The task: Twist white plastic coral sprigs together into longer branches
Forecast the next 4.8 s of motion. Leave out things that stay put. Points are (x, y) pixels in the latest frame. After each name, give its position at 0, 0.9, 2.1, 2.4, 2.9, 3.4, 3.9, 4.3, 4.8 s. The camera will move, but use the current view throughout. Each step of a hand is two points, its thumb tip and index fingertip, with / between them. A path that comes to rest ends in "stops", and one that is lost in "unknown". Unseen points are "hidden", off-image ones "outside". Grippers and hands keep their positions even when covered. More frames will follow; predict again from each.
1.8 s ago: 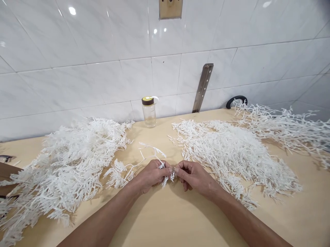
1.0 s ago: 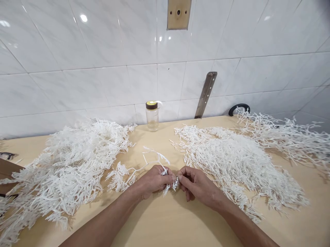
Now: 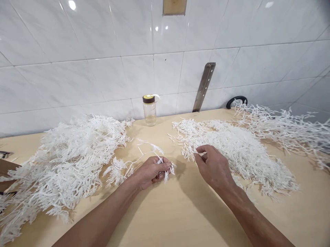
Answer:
right hand: (197, 155)/(197, 155) (176, 167)/(175, 172) (176, 165)/(173, 169) (176, 167)/(176, 173) (175, 168)/(177, 174) (174, 167)/(176, 171) (175, 169)/(175, 172) (177, 170)/(177, 174) (206, 153)/(205, 151)

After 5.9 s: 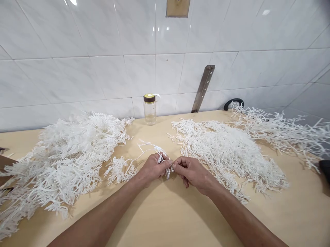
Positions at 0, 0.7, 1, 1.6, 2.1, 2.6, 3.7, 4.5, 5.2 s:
white plastic coral sprig: (161, 158) (160, 156) (159, 156) (158, 154) (156, 154) (158, 155) (158, 156) (154, 157) (156, 154)
right hand: (172, 166)/(174, 171) (172, 165)/(173, 169) (171, 164)/(173, 168) (172, 167)/(174, 171) (180, 159)/(178, 158) (173, 165)/(174, 168) (172, 167)/(172, 170) (172, 169)/(174, 171) (170, 166)/(169, 165)

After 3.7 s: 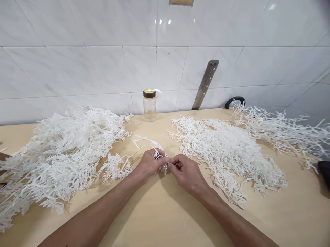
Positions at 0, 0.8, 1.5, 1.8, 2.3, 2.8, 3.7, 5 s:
white plastic coral sprig: (157, 153) (153, 154) (156, 151) (155, 150) (155, 151) (154, 150) (160, 155) (168, 164)
right hand: (171, 165)/(172, 167) (172, 166)/(173, 169) (169, 164)/(169, 162) (169, 164)/(170, 166) (168, 164)/(171, 169) (171, 165)/(172, 170) (193, 149)/(191, 147) (183, 152)/(184, 157)

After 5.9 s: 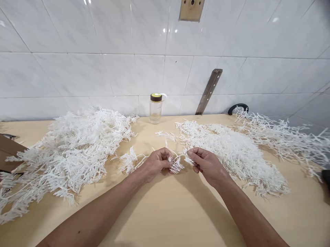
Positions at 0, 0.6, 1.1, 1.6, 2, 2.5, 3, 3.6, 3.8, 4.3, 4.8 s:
left hand: (177, 164)/(173, 160) (181, 162)/(173, 159) (182, 160)/(178, 162) (180, 160)/(180, 163) (183, 165)/(181, 168) (181, 160)/(174, 167) (182, 160)/(173, 167) (181, 161)/(175, 166) (182, 162)/(177, 169) stops
right hand: (188, 153)/(189, 157) (184, 154)/(185, 158) (184, 153)/(185, 157) (181, 158)/(182, 161) (182, 158)/(181, 163) (183, 158)/(181, 164) (182, 160)/(182, 162) (183, 160)/(181, 163) (184, 159)/(181, 163) (190, 154)/(188, 155) (181, 162)/(181, 166)

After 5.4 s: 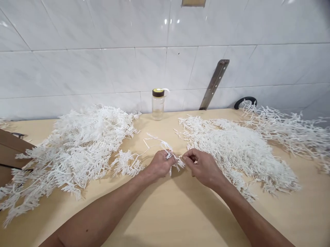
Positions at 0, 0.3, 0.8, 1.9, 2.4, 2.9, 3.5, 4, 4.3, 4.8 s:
white plastic coral sprig: (170, 154) (170, 155) (170, 154) (170, 154) (169, 153) (163, 157) (168, 153) (169, 153) (169, 154) (165, 157)
right hand: (185, 157)/(184, 161) (197, 153)/(196, 155) (184, 157)/(182, 161) (203, 149)/(203, 149) (182, 158)/(182, 162) (179, 160)/(180, 166) (194, 151)/(193, 150) (182, 158)/(182, 166) (183, 161)/(182, 166) (180, 162)/(181, 168)

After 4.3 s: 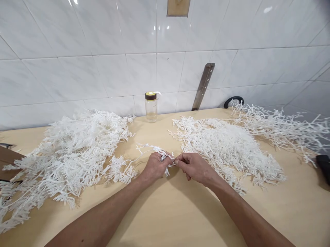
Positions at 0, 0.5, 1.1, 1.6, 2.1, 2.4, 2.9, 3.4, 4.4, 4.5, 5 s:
white plastic coral sprig: (163, 156) (160, 159) (155, 159) (161, 153) (160, 151) (163, 155) (166, 154) (168, 158) stops
left hand: (174, 158)/(173, 162) (172, 160)/(170, 161) (174, 156)/(168, 158) (176, 154)/(170, 158) (173, 151)/(166, 156) (170, 147)/(172, 154) (169, 147)/(175, 148) (172, 148)/(177, 155) (174, 159)/(171, 161) (175, 157)/(170, 161) (179, 159)/(176, 162)
right hand: (177, 162)/(177, 167) (175, 162)/(175, 168) (183, 157)/(182, 161) (177, 156)/(176, 158) (172, 166)/(171, 171) (188, 150)/(187, 152) (182, 150)/(180, 153) (174, 157)/(177, 163) (178, 152)/(180, 159) (178, 152)/(180, 159) (176, 152)/(177, 159)

